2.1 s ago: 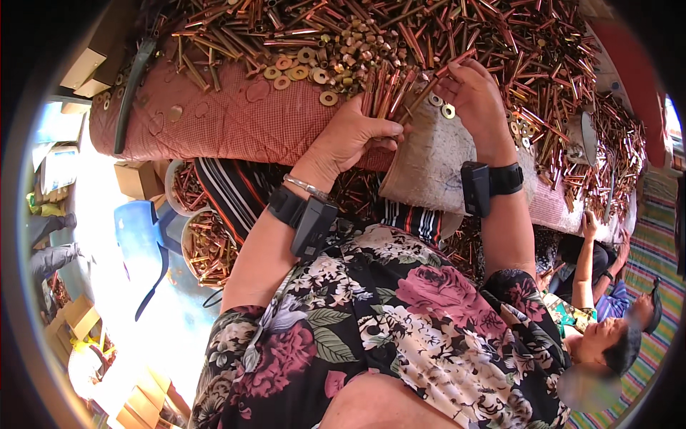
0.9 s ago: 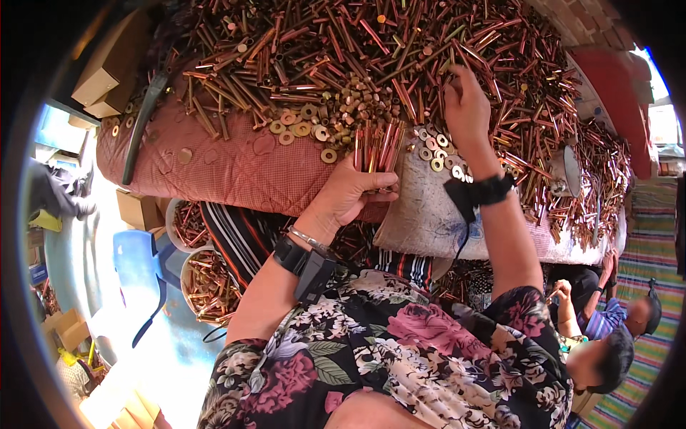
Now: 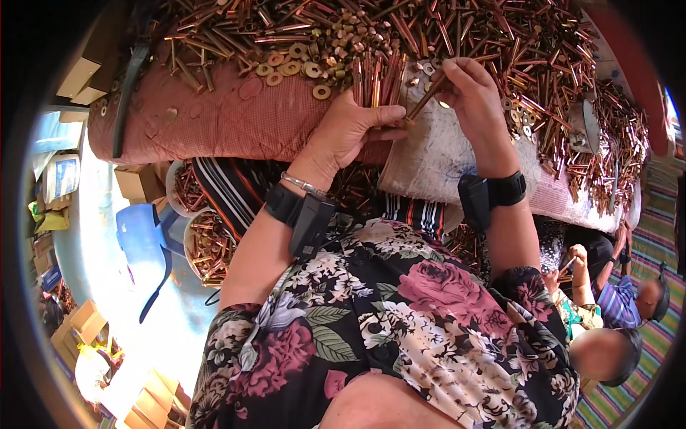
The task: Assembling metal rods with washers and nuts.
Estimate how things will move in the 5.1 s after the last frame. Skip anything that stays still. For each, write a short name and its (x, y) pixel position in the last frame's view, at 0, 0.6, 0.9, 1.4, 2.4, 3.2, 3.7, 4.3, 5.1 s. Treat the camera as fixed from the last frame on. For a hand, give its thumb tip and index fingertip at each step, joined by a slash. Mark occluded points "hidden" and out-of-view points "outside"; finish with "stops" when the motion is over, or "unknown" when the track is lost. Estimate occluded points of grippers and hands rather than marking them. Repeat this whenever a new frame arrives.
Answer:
bundle of copper-colored metal rods: (376, 86) (374, 84) (374, 84) (374, 85) (380, 87) (350, 111) (321, 141) (328, 138) (332, 141)
long metal bolt: (427, 98) (415, 84) (414, 83) (414, 85) (418, 84) (382, 127) (349, 152) hidden hidden
brass washer: hidden hidden hidden (427, 60) (413, 91) (383, 124) (355, 140) hidden hidden
copper-colored metal sleeve rod: hidden hidden hidden hidden hidden (428, 79) (376, 112) (349, 129) (359, 137)
left hand: (400, 110)/(396, 87) (396, 109)/(392, 92) (395, 112)/(390, 91) (397, 112)/(392, 91) (400, 114)/(395, 95) (366, 146)/(362, 119) (337, 164)/(344, 141) (345, 162)/(346, 141) (346, 167)/(343, 142)
right hand: (451, 62)/(444, 64) (453, 70)/(448, 64) (434, 88)/(436, 78) (438, 60)/(440, 58) (421, 42)/(432, 28) (434, 80)/(431, 79) (374, 118)/(373, 117) (372, 123)/(369, 115) (404, 67)/(407, 56)

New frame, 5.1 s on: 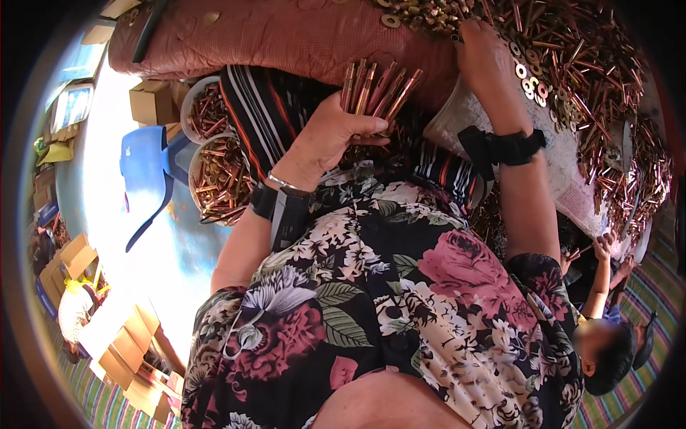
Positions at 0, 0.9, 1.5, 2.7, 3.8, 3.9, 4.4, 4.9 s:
bundle of copper-colored metal rods: (374, 92) (379, 105) (387, 125) (401, 133) (380, 122) (381, 125) (392, 129) (408, 137)
copper-colored metal sleeve rod: (404, 94) (408, 110) (414, 134) (424, 142) hidden hidden hidden hidden
small brass nut: hidden (438, 85) (435, 116) (443, 126) hidden hidden hidden hidden
small brass nut: hidden hidden hidden hidden hidden hidden (464, 80) (463, 119)
left hand: (385, 122)/(385, 98) (387, 132)/(387, 108) (392, 153)/(394, 133) (404, 163)/(409, 142) (394, 141)/(390, 131) (395, 143)/(393, 133) (402, 151)/(402, 140) (418, 165)/(416, 149)
right hand: (461, 41)/(467, 32) (445, 86)/(438, 79) (441, 117)/(433, 108) (441, 118)/(442, 123) (467, 38)/(469, 31) (446, 23)/(450, 10) (466, 68)/(461, 65) (469, 119)/(461, 109)

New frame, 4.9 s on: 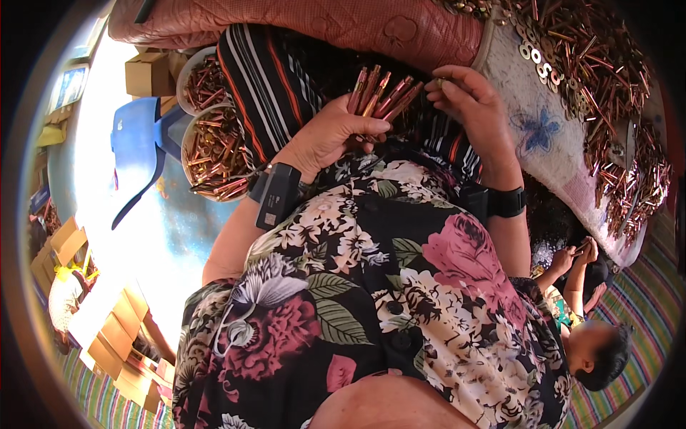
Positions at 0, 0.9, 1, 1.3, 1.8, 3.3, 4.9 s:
small brass nut: (439, 83) (435, 94) (435, 94) (432, 95) (433, 95) (427, 104) (414, 92)
left hand: (390, 125)/(387, 110) (397, 130)/(396, 113) (397, 131)/(397, 113) (397, 132)/(399, 114) (399, 132)/(398, 117) (392, 128)/(381, 111) (379, 122)/(372, 111)
right hand: (446, 83)/(438, 74) (439, 89)/(434, 86) (439, 89)/(435, 87) (435, 88)/(433, 91) (443, 96)/(436, 93) (427, 87)/(430, 89) (438, 84)/(444, 85)

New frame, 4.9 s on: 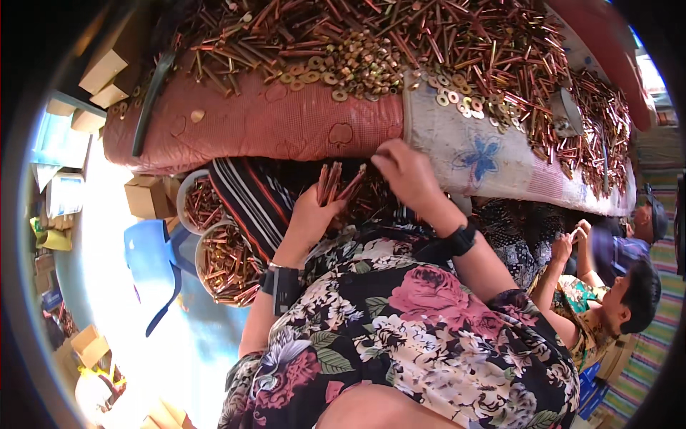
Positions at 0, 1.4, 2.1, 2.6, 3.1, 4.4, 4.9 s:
small brass nut: hidden (381, 166) (378, 169) (378, 177) (380, 182) (367, 170) hidden
left hand: (343, 204)/(336, 195) (350, 204)/(350, 197) (355, 210)/(351, 203) (354, 213)/(349, 207) (356, 216)/(349, 210) (349, 209)/(344, 202) (339, 194)/(340, 197)
right hand: (377, 157)/(383, 154) (386, 166)/(378, 156) (384, 167)/(375, 161) (382, 173)/(375, 170) (375, 167)/(376, 174) (376, 157)/(382, 156) (381, 91)/(388, 80)

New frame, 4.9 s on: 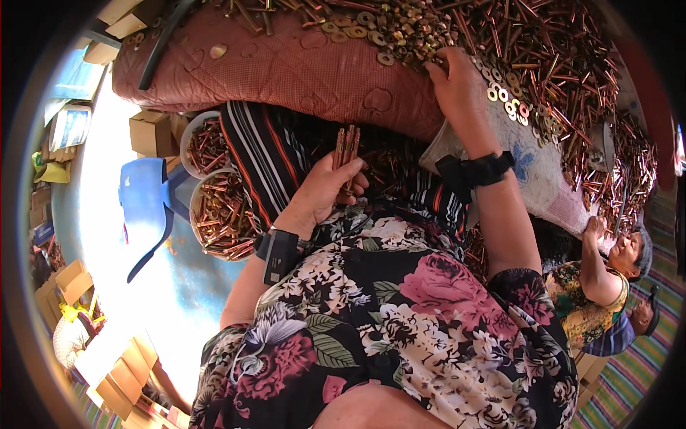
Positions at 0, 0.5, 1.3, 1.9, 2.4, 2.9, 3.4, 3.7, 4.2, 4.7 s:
bundle of copper-colored metal rods: (346, 150) (357, 149) (366, 160) (369, 162) (370, 163) (368, 158) (349, 147) (359, 148) (366, 150) (364, 151)
small brass nut: hidden (433, 71) (403, 146) (400, 156) (402, 157) (397, 151) hidden hidden hidden hidden
left hand: (360, 163)/(359, 165) (366, 168)/(367, 161) (375, 182)/(371, 176) (376, 187)/(369, 178) (376, 187)/(370, 179) (369, 179)/(365, 174) (356, 159)/(356, 158) (366, 161)/(369, 165) (371, 162)/(375, 165) (376, 164)/(380, 171)
right hand: (433, 64)/(443, 56) (440, 78)/(438, 71) (409, 147)/(399, 139) (400, 147)/(401, 152) (403, 151)/(402, 155) (409, 139)/(409, 143) (460, 76)/(462, 69) (435, 72)/(439, 60) (440, 76)/(441, 64) (413, 129)/(405, 124)

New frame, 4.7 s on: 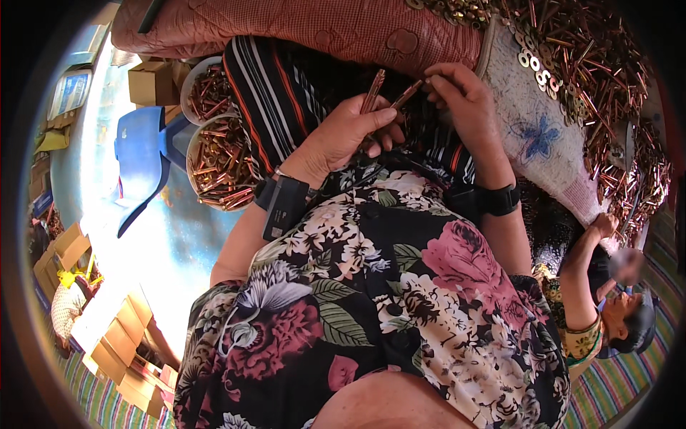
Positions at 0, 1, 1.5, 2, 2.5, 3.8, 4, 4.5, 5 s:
bundle of copper-colored metal rods: (381, 95) (378, 102) (380, 102) (381, 101) (383, 103) (359, 89) (353, 87) (384, 86) (403, 95)
small brass nut: (427, 80) (422, 94) (421, 97) (422, 99) (423, 104) hidden hidden hidden hidden
left hand: (392, 111)/(396, 119) (393, 120)/(395, 130) (395, 122)/(390, 126) (393, 121)/(386, 123) (394, 125)/(390, 128) (378, 101)/(382, 98) (372, 96)/(378, 101) (384, 99)/(398, 106) (398, 111)/(407, 123)
right hand: (437, 79)/(429, 73) (430, 93)/(423, 87) (424, 88)/(421, 93) (423, 91)/(421, 93) (421, 92)/(420, 96) (461, 21)/(474, 26) (451, 13)/(471, 17) (436, 69)/(428, 61) (428, 84)/(425, 74)

